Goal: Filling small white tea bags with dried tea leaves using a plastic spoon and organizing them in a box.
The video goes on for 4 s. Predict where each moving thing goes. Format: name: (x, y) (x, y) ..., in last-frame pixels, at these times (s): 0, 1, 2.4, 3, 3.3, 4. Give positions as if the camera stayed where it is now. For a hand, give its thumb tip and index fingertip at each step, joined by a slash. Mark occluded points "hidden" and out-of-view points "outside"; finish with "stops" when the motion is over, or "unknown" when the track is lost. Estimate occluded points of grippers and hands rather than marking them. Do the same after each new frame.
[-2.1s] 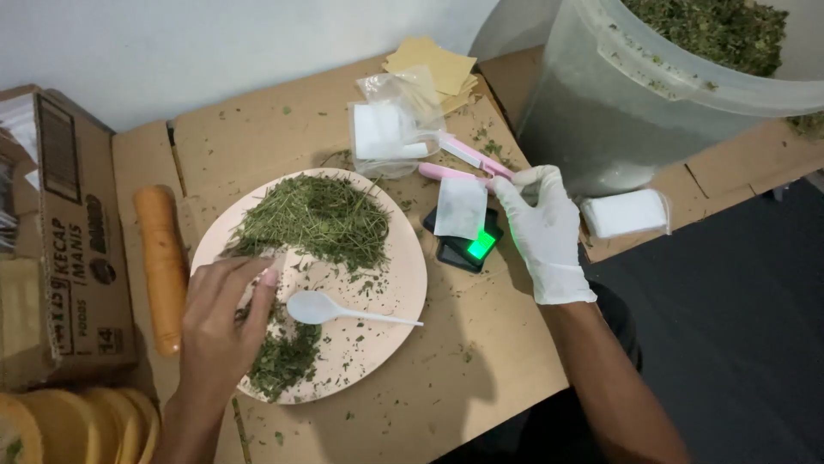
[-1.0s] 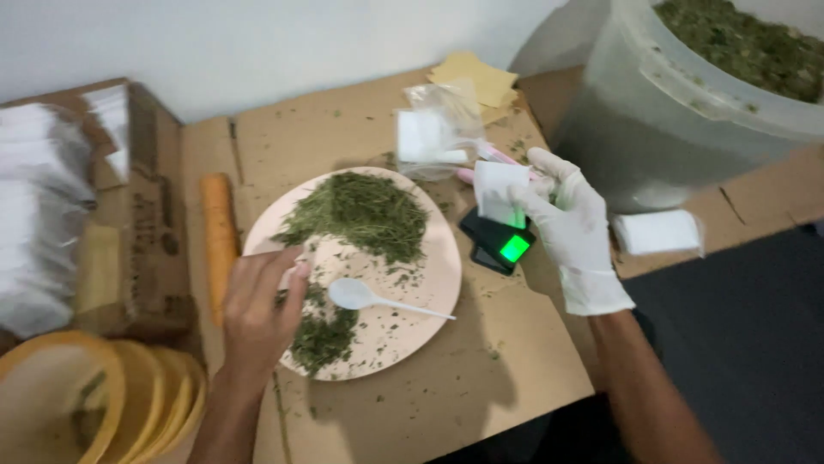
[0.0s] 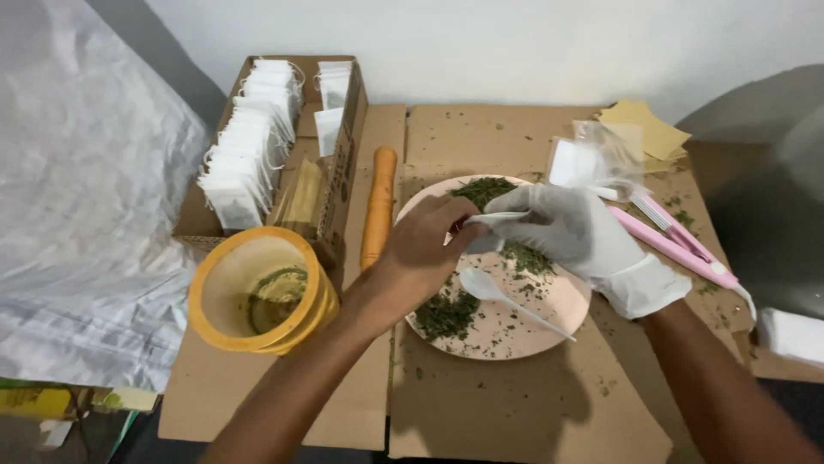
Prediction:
filled white tea bag: (489, 228) (252, 212) hidden (248, 219) stops
left hand: (478, 224)/(477, 220) (231, 226)/(224, 139) (318, 198)/(315, 138) (474, 247)/(486, 216) (540, 225)/(540, 205) (589, 176)/(590, 179)
right hand: (485, 240)/(486, 216) (247, 208)/(256, 192) (354, 183)/(358, 163) (521, 246)/(518, 225) (597, 228)/(596, 215) (611, 205)/(647, 153)

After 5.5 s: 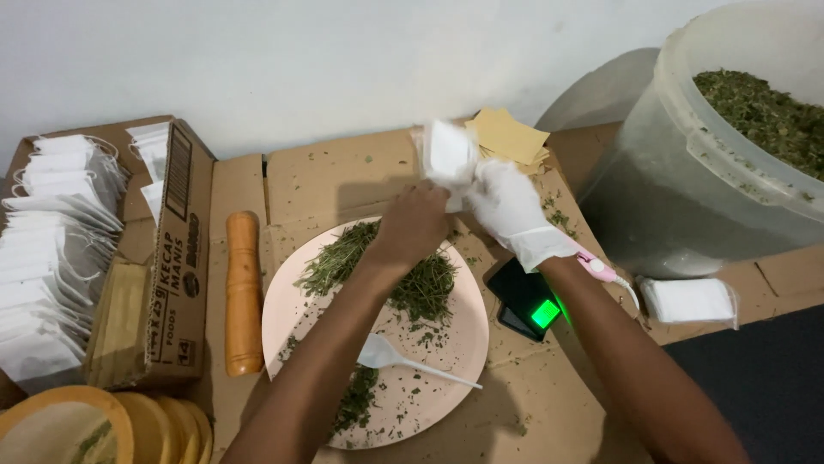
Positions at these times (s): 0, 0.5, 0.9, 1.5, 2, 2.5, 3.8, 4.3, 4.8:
white drawstring tea bag: hidden hidden hidden hidden hidden (452, 183) (420, 252) (361, 274) (370, 275)
clear plastic pack of empty tea bags: (448, 157) (447, 164) (450, 164) (447, 164) (447, 167) (446, 166) (439, 184) stops
left hand: (446, 217)/(445, 207) (438, 208)/(443, 180) (447, 189)/(448, 185) (434, 190)/(440, 188) (443, 194)/(443, 193) (445, 203)/(460, 173) (398, 273)/(400, 259) (333, 287)/(342, 273) (372, 309)/(375, 296)
right hand: (467, 196)/(469, 194) (463, 205)/(462, 199) (472, 200)/(469, 185) (452, 195)/(457, 189) (447, 194)/(461, 198) (457, 198)/(464, 191) (435, 219)/(436, 222) (376, 305)/(369, 286) (385, 317)/(388, 297)

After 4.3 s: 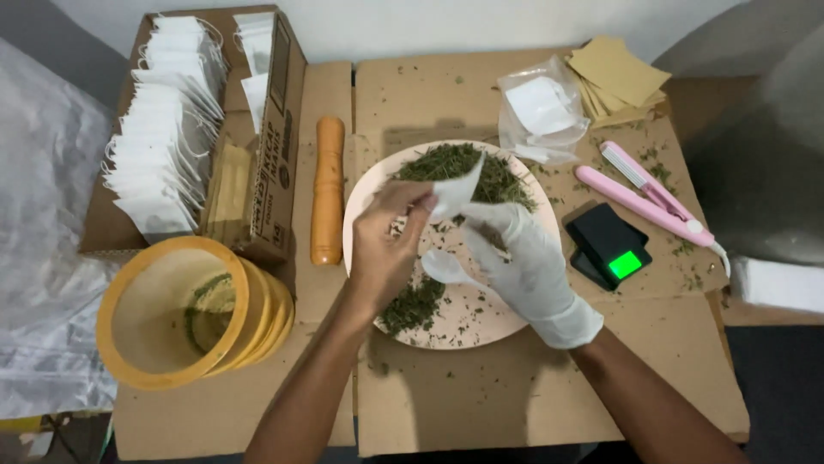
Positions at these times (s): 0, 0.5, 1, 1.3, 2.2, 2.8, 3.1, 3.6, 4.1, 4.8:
white drawstring tea bag: (457, 191) (467, 193) (467, 202) (469, 207) (467, 220) (476, 222) (474, 228) (470, 230) (460, 238) (478, 254)
left hand: (428, 199)/(438, 187) (465, 226)/(471, 214) (470, 231)/(477, 219) (473, 233)/(484, 219) (459, 231)/(457, 212) (461, 227)/(470, 216) (468, 224)/(482, 216) (468, 226)/(473, 221) (473, 230)/(481, 228) (486, 249)/(501, 248)
right hand: (466, 224)/(465, 203) (473, 237)/(480, 218) (474, 239)/(477, 225) (468, 236)/(472, 223) (470, 229)/(468, 220) (470, 236)/(466, 234) (468, 244)/(468, 239) (465, 250)/(469, 240) (463, 255)/(471, 242) (469, 276)/(464, 261)

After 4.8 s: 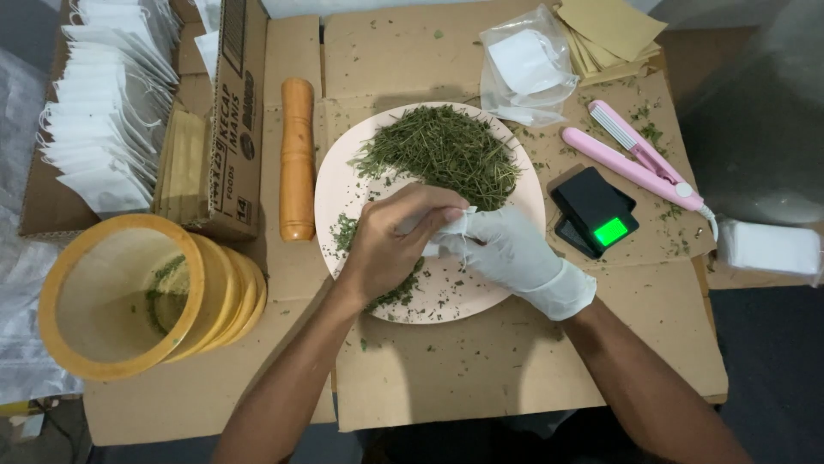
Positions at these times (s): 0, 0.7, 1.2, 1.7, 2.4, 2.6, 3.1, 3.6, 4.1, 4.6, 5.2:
white drawstring tea bag: (451, 223) (454, 215) (453, 219) (449, 223) (450, 225) (448, 227) (450, 223) (420, 194) (394, 196) (355, 201) (344, 205)
white plastic spoon: (453, 255) (453, 255) (453, 255) (453, 255) (453, 255) (453, 255) (453, 255) (453, 255) (453, 238) (460, 210) (419, 178)
left hand: (457, 217)/(472, 215) (446, 201)/(458, 198) (442, 199)/(453, 201) (461, 215)/(471, 208) (484, 244)/(479, 196) (475, 271)/(471, 199) (474, 254)/(470, 195) (440, 209)/(432, 173) (416, 211)/(407, 161) (373, 217)/(366, 166) (363, 225)/(360, 166)
right hand: (443, 246)/(439, 231) (454, 236)/(455, 226) (435, 246)/(437, 216) (457, 240)/(447, 234) (442, 241)/(438, 219) (450, 241)/(448, 218) (431, 246)/(431, 216) (460, 220)/(462, 192) (465, 258)/(458, 230) (469, 237)/(450, 213) (409, 168)/(408, 175)

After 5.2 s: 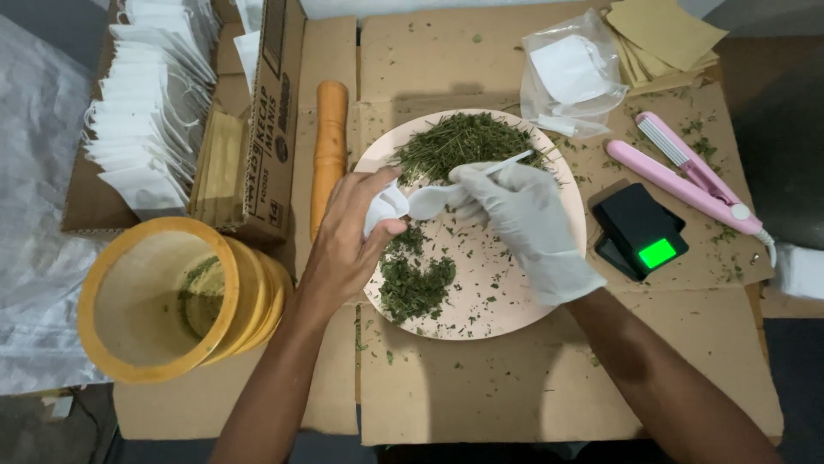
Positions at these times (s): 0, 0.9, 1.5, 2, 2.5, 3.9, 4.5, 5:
white plastic spoon: (463, 184) (492, 181) (471, 194) (452, 209) (456, 212) (448, 222) (443, 223) (499, 185)
right hand: (452, 173)/(450, 180) (487, 171)/(484, 173) (456, 179)/(464, 212) (436, 188)/(444, 232) (457, 203)/(450, 205) (434, 203)/(439, 209) (439, 204)/(437, 211) (494, 174)/(495, 177)

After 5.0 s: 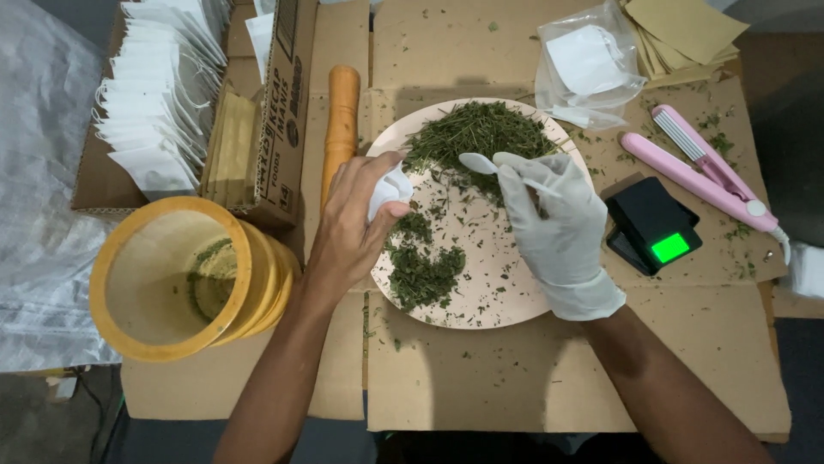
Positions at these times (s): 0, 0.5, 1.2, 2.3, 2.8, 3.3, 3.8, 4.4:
white drawstring tea bag: (389, 191) (386, 191) (382, 189) (397, 195) (405, 204) (410, 208) (414, 205) (400, 192)
white plastic spoon: (511, 175) (462, 192) (447, 170) (482, 231) (520, 186) (495, 162) (441, 182) (465, 213)
left hand: (406, 209)/(404, 153) (403, 206)/(401, 152) (399, 205)/(397, 148) (419, 217)/(409, 152) (435, 233)/(420, 167) (442, 238)/(426, 170) (437, 235)/(418, 181) (428, 211)/(409, 160)
right hand: (506, 164)/(507, 168) (470, 177)/(467, 172) (454, 156)/(451, 158) (491, 219)/(489, 217) (537, 160)/(530, 164) (508, 137)/(500, 143) (420, 179)/(418, 179) (482, 191)/(465, 198)

